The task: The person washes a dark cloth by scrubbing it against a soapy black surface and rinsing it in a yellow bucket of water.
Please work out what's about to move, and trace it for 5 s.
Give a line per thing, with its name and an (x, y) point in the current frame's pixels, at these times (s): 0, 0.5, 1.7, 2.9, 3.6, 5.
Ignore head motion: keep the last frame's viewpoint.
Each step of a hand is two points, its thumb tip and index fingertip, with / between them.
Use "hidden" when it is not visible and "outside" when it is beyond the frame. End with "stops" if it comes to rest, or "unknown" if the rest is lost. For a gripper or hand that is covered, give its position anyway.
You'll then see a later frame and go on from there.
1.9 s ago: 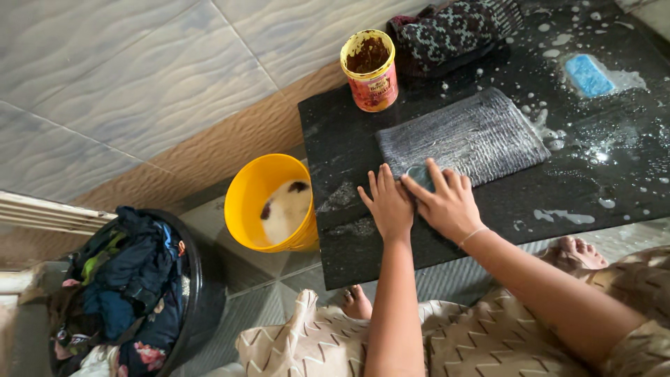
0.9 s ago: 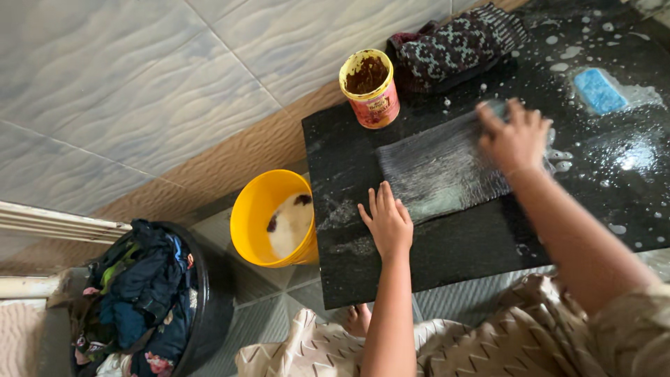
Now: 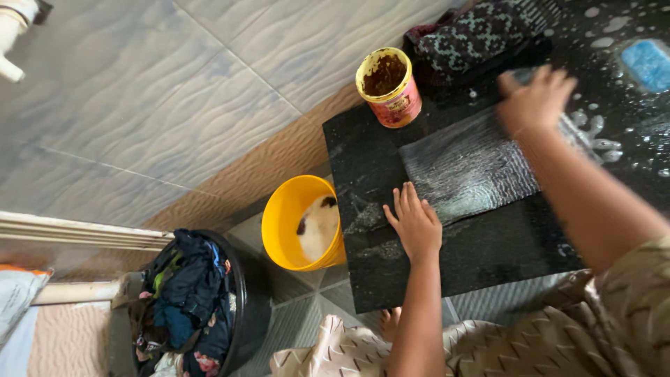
dark grey ribbed cloth: (485, 163) (488, 159) (475, 140) (522, 163) (512, 169) (508, 181)
blue oval scrub brush: (529, 90) (553, 164) (657, 119) (491, 182) (461, 199) (444, 171)
left hand: (424, 201)/(409, 183) (431, 206)/(429, 185) (509, 126)/(494, 136) (478, 213)/(424, 183) (481, 225)/(419, 182) (439, 209)/(415, 191)
right hand: (499, 102)/(506, 69) (530, 179)/(528, 145) (617, 139)/(647, 106) (476, 199)/(469, 168) (447, 214)/(437, 190) (438, 180)/(431, 150)

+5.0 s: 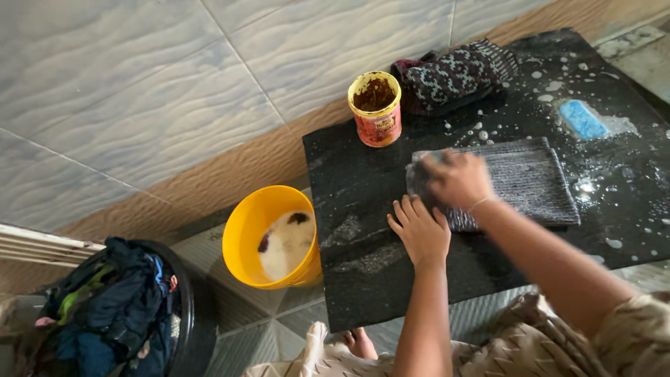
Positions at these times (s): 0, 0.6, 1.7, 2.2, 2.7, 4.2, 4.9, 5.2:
dark grey ribbed cloth: (500, 183) (500, 178) (514, 172) (515, 170) (526, 159) (530, 165) (522, 164) (508, 173)
blue oval scrub brush: (438, 176) (458, 197) (552, 126) (524, 143) (449, 175) (503, 199) (511, 194) (593, 156)
left hand: (435, 211)/(412, 194) (438, 206)/(426, 184) (483, 232)/(453, 196) (487, 231)/(455, 192) (482, 233)/(453, 192) (483, 234)/(447, 190) (484, 236)/(440, 189) (486, 235)/(442, 189)
right hand: (432, 184)/(426, 156) (443, 207)/(440, 177) (525, 133)/(537, 99) (504, 156)/(503, 126) (432, 191)/(425, 166) (486, 212)/(482, 182) (490, 203)/(489, 171) (565, 156)/(578, 125)

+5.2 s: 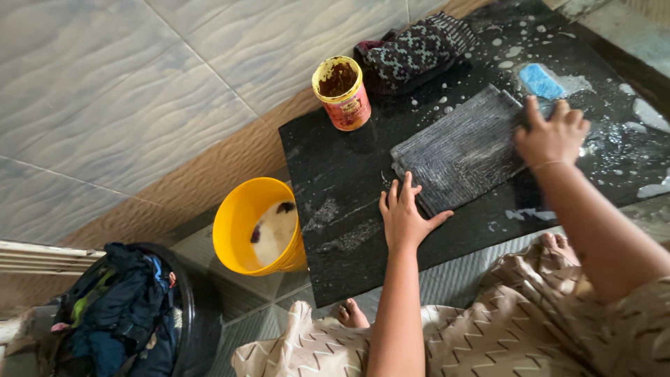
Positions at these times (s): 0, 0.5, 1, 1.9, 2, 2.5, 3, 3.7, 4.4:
dark grey ribbed cloth: (465, 150) (464, 144) (482, 134) (474, 139) (472, 135) (485, 128) (466, 141) (472, 135) (458, 128)
blue oval scrub brush: (546, 123) (493, 145) (427, 174) (476, 107) (511, 84) (445, 162) (510, 142) (585, 108) (587, 106)
left hand: (451, 212)/(405, 172) (447, 209)/(404, 171) (447, 208)/(407, 169) (452, 198)/(410, 162) (452, 198)/(409, 162) (446, 202)/(411, 166) (439, 197)/(405, 165) (432, 193)/(414, 175) (416, 187)/(400, 175)
right hand: (522, 126)/(530, 94) (477, 153)/(470, 124) (422, 187)/(411, 157) (461, 123)/(448, 93) (488, 92)/(485, 63) (437, 173)/(430, 144) (490, 149)/(493, 116) (549, 107)/(562, 85) (492, 83)/(492, 85)

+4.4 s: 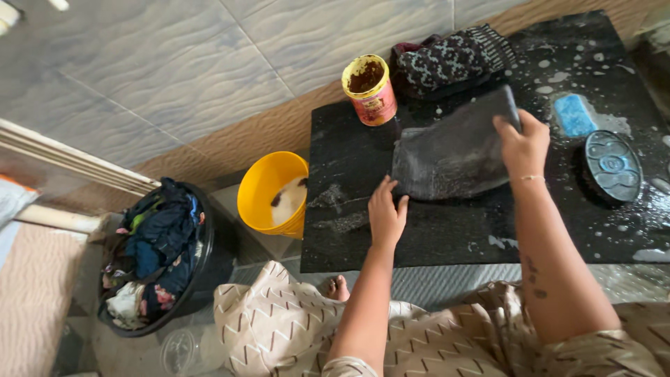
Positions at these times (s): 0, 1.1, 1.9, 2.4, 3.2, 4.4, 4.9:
dark grey ribbed cloth: (456, 153) (440, 175) (441, 173) (435, 178) (435, 172) (438, 178) (444, 173)
blue oval scrub brush: (611, 167) (611, 167) (555, 157) (500, 141) (510, 108) (466, 179) (404, 209)
left hand: (406, 197)/(393, 182) (377, 194)/(366, 176) (432, 188)/(422, 161) (390, 204)/(380, 184) (381, 195)/(369, 182) (383, 199)/(377, 184) (387, 194)/(381, 181)
right hand: (497, 117)/(498, 119) (471, 160)/(491, 135) (526, 164)/(537, 133) (486, 150)/(479, 123) (492, 113)/(493, 85) (456, 179)/(453, 154) (398, 213)/(389, 192)

